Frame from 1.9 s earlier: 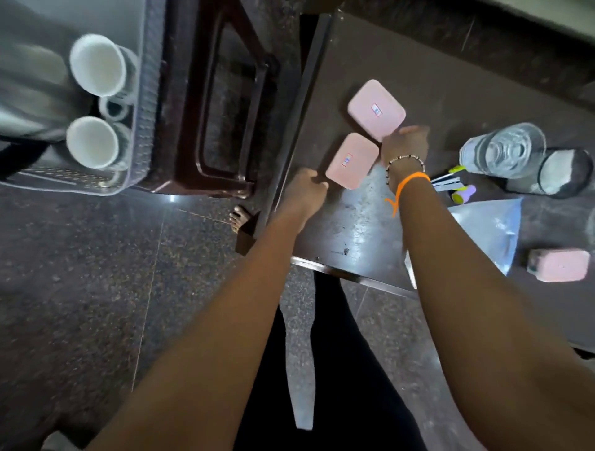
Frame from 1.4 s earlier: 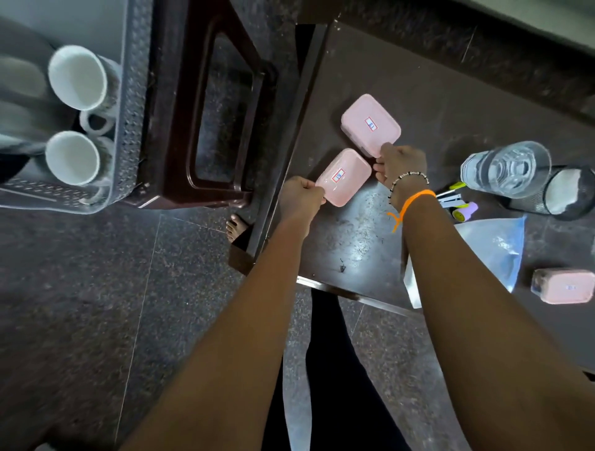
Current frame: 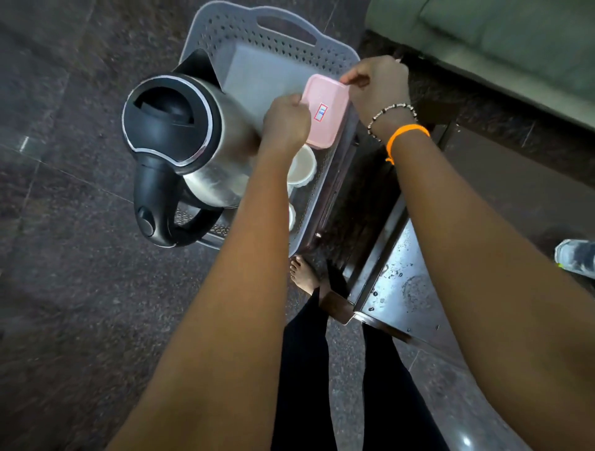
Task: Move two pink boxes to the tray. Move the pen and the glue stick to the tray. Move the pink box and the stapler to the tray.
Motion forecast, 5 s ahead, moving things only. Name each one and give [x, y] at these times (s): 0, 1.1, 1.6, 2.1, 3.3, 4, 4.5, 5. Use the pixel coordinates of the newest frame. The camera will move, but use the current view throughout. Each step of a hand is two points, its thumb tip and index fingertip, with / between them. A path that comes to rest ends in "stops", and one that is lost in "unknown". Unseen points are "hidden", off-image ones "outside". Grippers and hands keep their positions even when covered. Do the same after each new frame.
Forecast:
gray and yellow pens: hidden [520, 270] [508, 258] [409, 202] [294, 82] hidden hidden hidden
purple glue stick: hidden [577, 294] [570, 288] [484, 243] [299, 71] stops
left hand: [305, 109]/[317, 122] [531, 302]/[535, 295] [522, 283]/[524, 277] [416, 245]/[437, 239] [285, 79]/[285, 82] [534, 317]/[534, 315] [530, 321]/[538, 308] [519, 319]/[532, 304]
right hand: [359, 84]/[340, 77] [569, 299]/[570, 286] [558, 286]/[560, 278] [470, 242]/[468, 227] [356, 50]/[353, 64] [568, 336]/[558, 328] outside outside

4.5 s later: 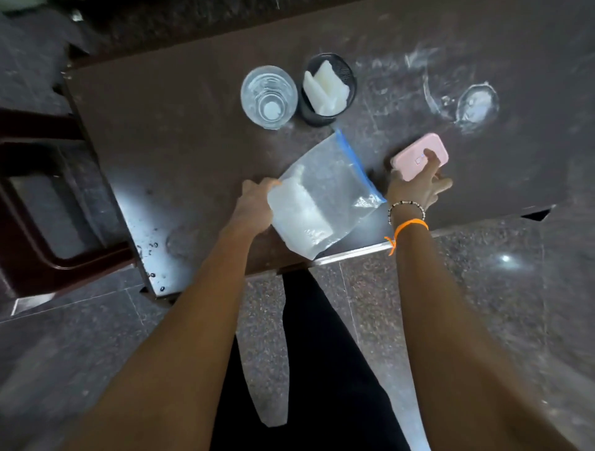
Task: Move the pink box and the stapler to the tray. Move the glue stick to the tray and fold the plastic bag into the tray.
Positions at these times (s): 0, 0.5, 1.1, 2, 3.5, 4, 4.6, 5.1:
clear box with pink lid: [419, 156] [418, 153] [347, 165] outside outside stops
small blue stapler: hidden hidden [254, 196] outside outside outside stops
plastic zip bag with blue seal: [323, 193] [323, 193] [323, 193] [323, 193] [323, 193] [323, 193] [323, 193] [258, 211]
left hand: [264, 206]/[278, 184] [264, 208]/[279, 182] [242, 211]/[252, 187] outside outside outside [172, 257]/[185, 251] [244, 252]/[250, 250]
right hand: [397, 176]/[423, 154] [390, 157]/[418, 146] [324, 186]/[351, 165] outside outside outside [286, 225]/[299, 214] [310, 211]/[314, 207]

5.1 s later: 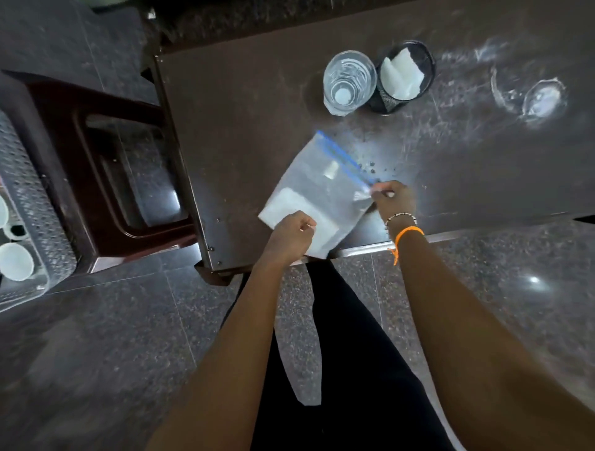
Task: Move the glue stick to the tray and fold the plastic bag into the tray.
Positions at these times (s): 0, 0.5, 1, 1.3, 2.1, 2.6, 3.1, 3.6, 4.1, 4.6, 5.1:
white glue stick: [331, 170] [331, 170] [312, 149] [189, 181] outside outside outside hidden hidden hidden hidden
plastic zip bag with blue seal: [318, 193] [278, 202] [278, 202] [278, 202] [278, 202] [278, 202] [278, 202] [268, 185] [253, 182] [239, 198] [171, 195]
left hand: [311, 226]/[315, 226] [292, 218]/[290, 198] [275, 191]/[278, 175] [160, 210]/[156, 195] outside outside [170, 231]/[169, 224] [216, 224]/[218, 212] [202, 205]/[180, 188] [192, 222]/[185, 212] [123, 239]/[106, 229]
right hand: [370, 195]/[373, 192] [345, 165]/[337, 147] [317, 154]/[303, 146] [180, 187]/[177, 172] outside outside [274, 221]/[283, 210] [283, 202]/[281, 202] [285, 174]/[292, 131] [254, 192]/[256, 185] [156, 176]/[159, 167]

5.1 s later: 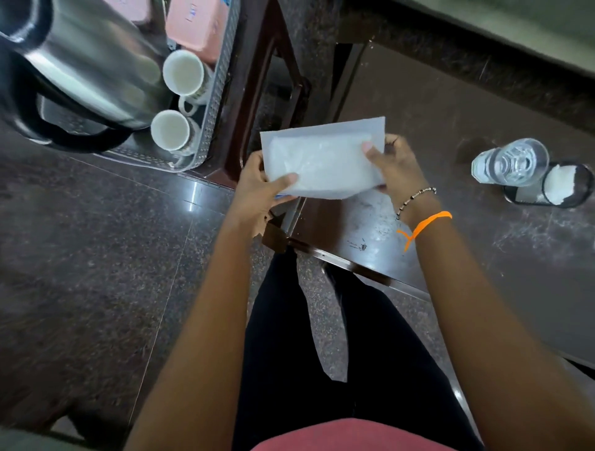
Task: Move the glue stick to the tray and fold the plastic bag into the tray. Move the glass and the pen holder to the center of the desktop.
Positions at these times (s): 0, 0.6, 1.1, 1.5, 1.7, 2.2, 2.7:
plastic zip bag with blue seal: [324, 159] outside outside outside outside outside hidden
left hand: [296, 174]/[279, 156] [175, 73]/[177, 57] [182, 69]/[182, 54] [201, 72]/[205, 58] [255, 92]/[263, 80] [458, 203]/[473, 201] [521, 198]/[502, 165]
right hand: [364, 144]/[370, 138] outside outside [222, 11]/outside [289, 72]/[276, 59] [494, 214]/[490, 204] [578, 221]/[594, 204]

